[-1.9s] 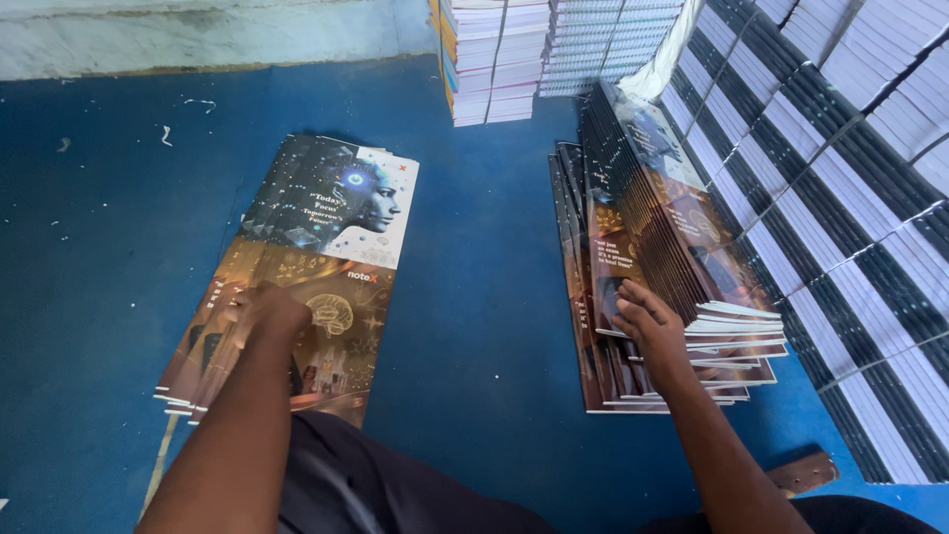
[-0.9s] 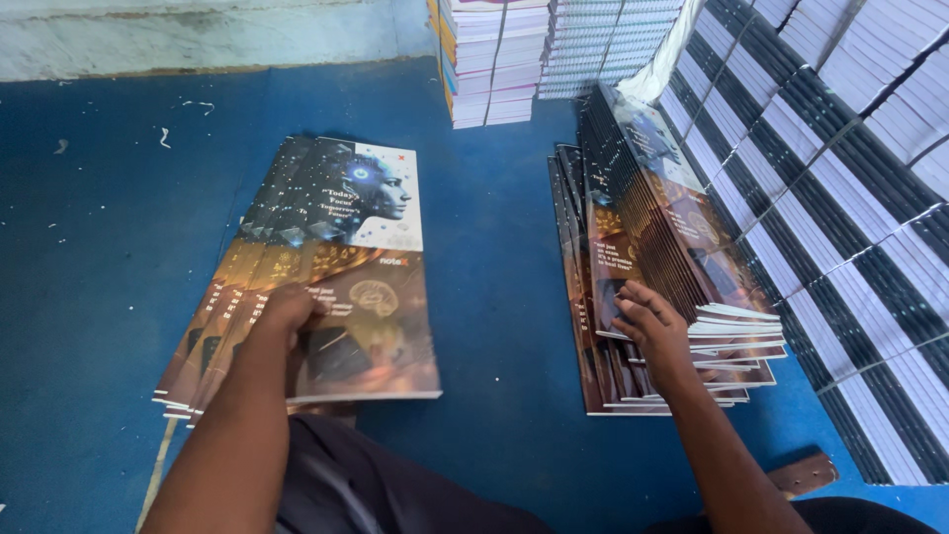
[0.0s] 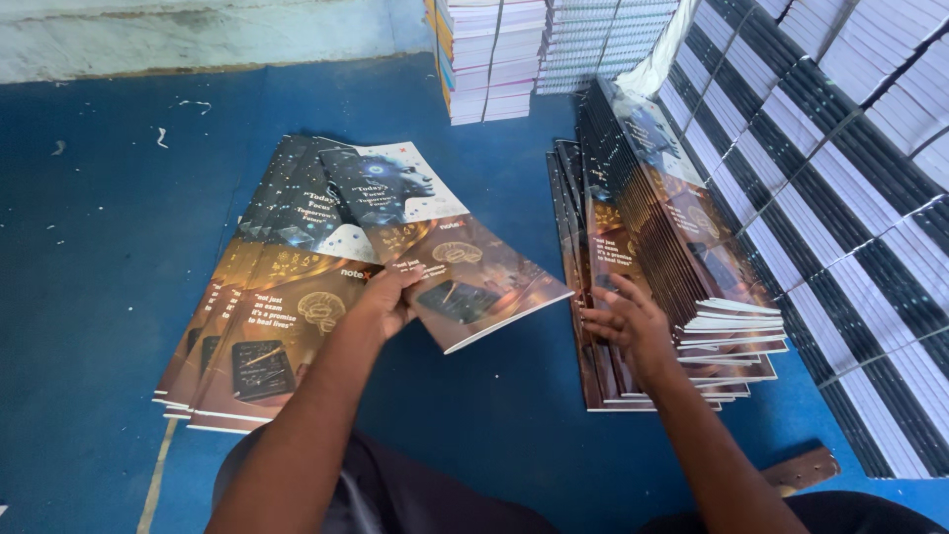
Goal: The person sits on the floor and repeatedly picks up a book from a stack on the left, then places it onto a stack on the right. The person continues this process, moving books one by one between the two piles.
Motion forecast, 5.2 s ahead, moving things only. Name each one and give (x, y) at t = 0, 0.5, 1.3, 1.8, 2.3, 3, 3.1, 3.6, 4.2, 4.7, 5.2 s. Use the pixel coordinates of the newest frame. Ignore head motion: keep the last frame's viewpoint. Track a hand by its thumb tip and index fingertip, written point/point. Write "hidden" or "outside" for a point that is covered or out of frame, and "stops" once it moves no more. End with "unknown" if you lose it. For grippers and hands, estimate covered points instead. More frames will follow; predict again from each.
notebook with blue and brown cover: (426, 237) (452, 242) (478, 244) (525, 221) (589, 184) (662, 175) (672, 178) (685, 189) (686, 199) (694, 200) (698, 195)
left hand: (420, 268)/(422, 261) (435, 265)/(452, 265) (442, 267)/(465, 285) (421, 259)/(430, 270) (418, 259)/(425, 272) stops
right hand: (614, 297)/(617, 279) (583, 304)/(572, 302) (572, 319)/(569, 306) (610, 304)/(606, 290) (659, 282)/(657, 274) (716, 277)/(726, 259) (724, 279)/(731, 266) (747, 286)/(741, 281) (768, 294)/(759, 295) (768, 297)/(760, 285) (786, 286)/(770, 286)

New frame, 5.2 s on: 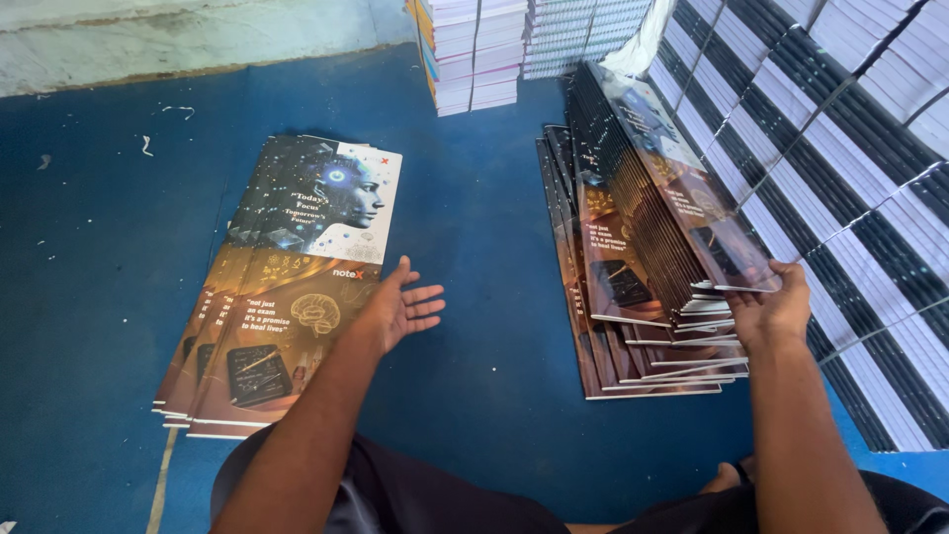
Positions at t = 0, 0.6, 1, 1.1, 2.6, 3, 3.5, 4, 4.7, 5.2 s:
notebook with blue and brown cover: (304, 273) (304, 273) (304, 273) (304, 273) (374, 246) (402, 234) (418, 238) (433, 243) (462, 226) (524, 181)
left hand: (404, 259)/(416, 276) (385, 259)/(383, 265) (311, 316)/(281, 303) (302, 329)/(257, 300) (341, 281)/(342, 282) (368, 267)/(376, 270) (398, 271)/(413, 272) (421, 277)/(435, 280) (424, 272)/(442, 287) (409, 260)/(417, 273)
right hand: (777, 264)/(761, 265) (772, 262)/(777, 256) (690, 258)/(727, 228) (679, 258)/(714, 225) (649, 271)/(672, 241) (636, 273)/(657, 244) (587, 286)/(593, 273) (555, 298)/(549, 304) (556, 311)/(554, 308) (608, 279)/(601, 279)

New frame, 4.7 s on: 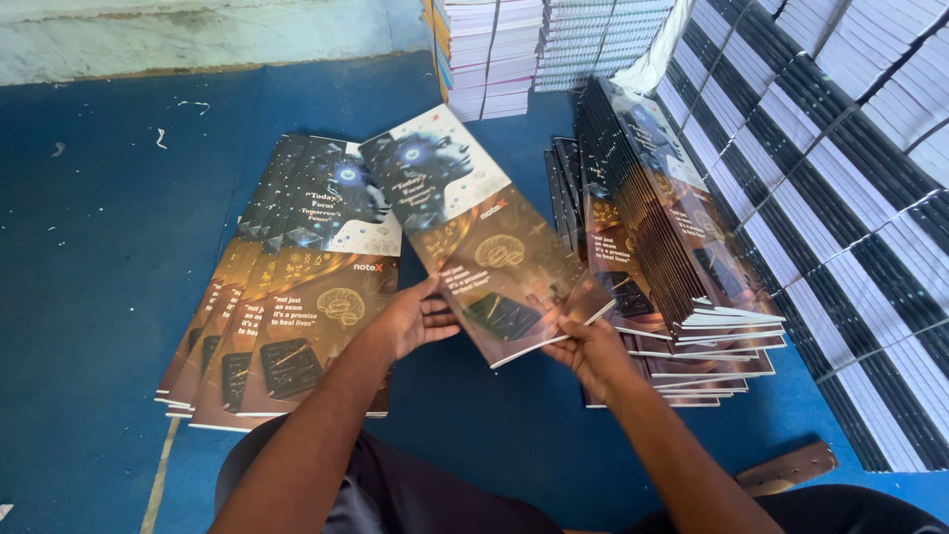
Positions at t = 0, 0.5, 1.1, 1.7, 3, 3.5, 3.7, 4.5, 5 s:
notebook with blue and brown cover: (477, 230) (539, 188) (634, 172) (670, 178) (691, 198) stops
left hand: (435, 273)/(451, 289) (421, 261)/(427, 274) (416, 260)/(425, 275) (417, 261)/(428, 276) (419, 262)/(431, 280) (419, 262)/(430, 280) (418, 263)/(430, 281) (405, 268)/(397, 274) (380, 287)/(358, 283)
right hand: (565, 318)/(562, 315) (617, 289)/(611, 288) (689, 277)/(680, 275) (741, 273)/(734, 266) (768, 297)/(765, 293) (774, 284)/(768, 283) (770, 283)/(771, 293) (661, 273)/(698, 246) (619, 285)/(644, 259)

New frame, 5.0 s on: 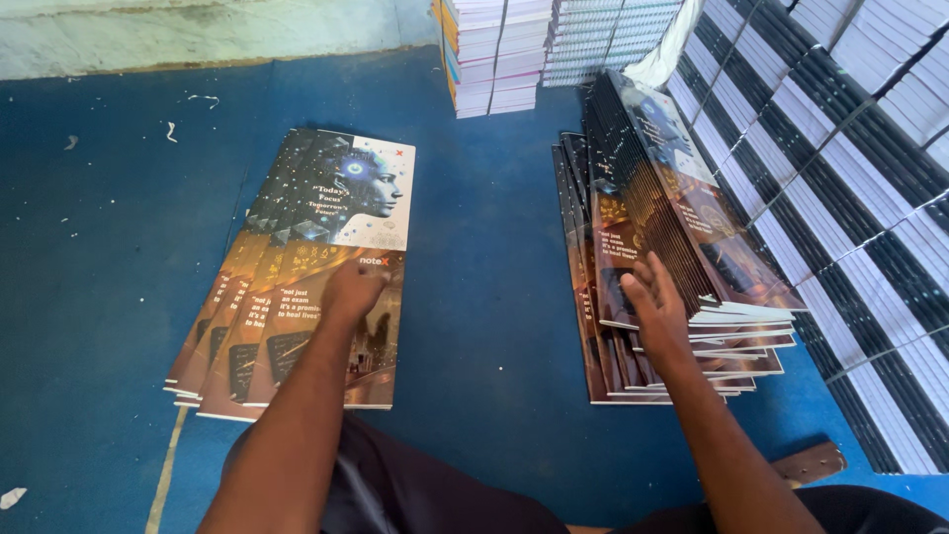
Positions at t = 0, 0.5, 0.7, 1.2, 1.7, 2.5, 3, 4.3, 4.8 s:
notebook with blue and brown cover: (332, 260) (332, 260) (332, 260) (346, 259) (376, 245) (405, 220) (436, 227) (536, 197) (613, 165)
left hand: (387, 279)/(365, 274) (331, 317)/(277, 286) (325, 321)/(272, 299) (310, 277)/(267, 294) (344, 291)/(346, 286) (395, 259)/(394, 250) (435, 267)/(435, 255) (456, 280)/(453, 285) (456, 280)/(452, 282)
right hand: (627, 278)/(652, 253) (619, 286)/(644, 261) (619, 286)/(643, 263) (623, 288)/(645, 265) (627, 284)/(645, 264) (619, 288)/(633, 267) (587, 296)/(595, 276) (614, 287)/(599, 291) (673, 269)/(663, 269)

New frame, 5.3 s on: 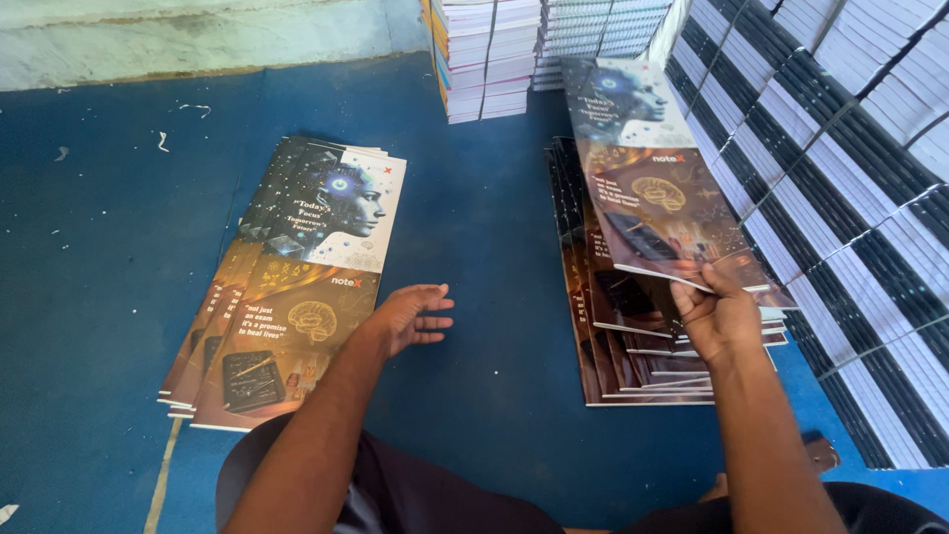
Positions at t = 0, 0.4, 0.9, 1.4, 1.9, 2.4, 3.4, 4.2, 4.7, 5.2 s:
notebook with blue and brown cover: (649, 171) (663, 181) (681, 194) stops
left hand: (447, 288)/(442, 289) (445, 288)/(442, 291) (445, 288)/(441, 292) (446, 289)/(441, 293) (445, 290)/(441, 294) (441, 290)/(435, 294) (397, 276)/(397, 277) (304, 330)/(259, 305) (299, 341)/(234, 308) (301, 332)/(235, 311)
right hand: (709, 269)/(703, 265) (736, 264)/(725, 262) (756, 282)/(746, 282) (771, 272)/(749, 276) (773, 264)/(758, 261) (745, 264)/(765, 253) (613, 303)/(613, 280) (605, 315)/(603, 288) (606, 314)/(603, 288) (608, 315)/(610, 283)

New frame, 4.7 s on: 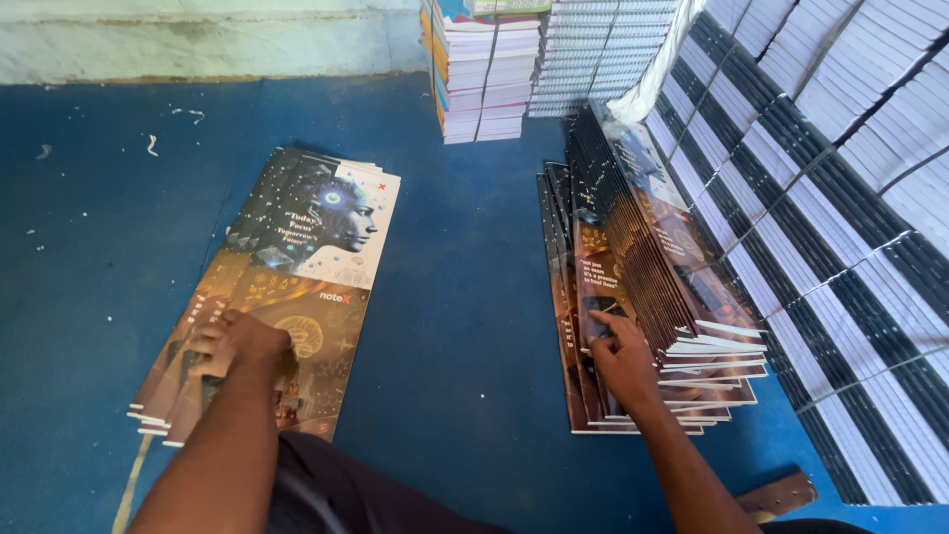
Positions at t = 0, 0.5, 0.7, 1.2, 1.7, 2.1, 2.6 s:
notebook with blue and brown cover: (289, 289) (294, 288) (303, 293) (348, 285) (396, 272) (416, 268) (435, 274)
left hand: (285, 354)/(219, 317) (287, 344)/(220, 320) (283, 328)/(220, 319) (312, 320)/(306, 325) (373, 301)/(376, 305) (389, 300)/(396, 303) (408, 304)/(420, 311)
right hand: (596, 340)/(593, 314) (597, 340)/(600, 308) (596, 340)/(598, 308) (591, 338)/(594, 306) (581, 334)/(591, 305) (575, 325)/(556, 326) (540, 338)/(524, 348)

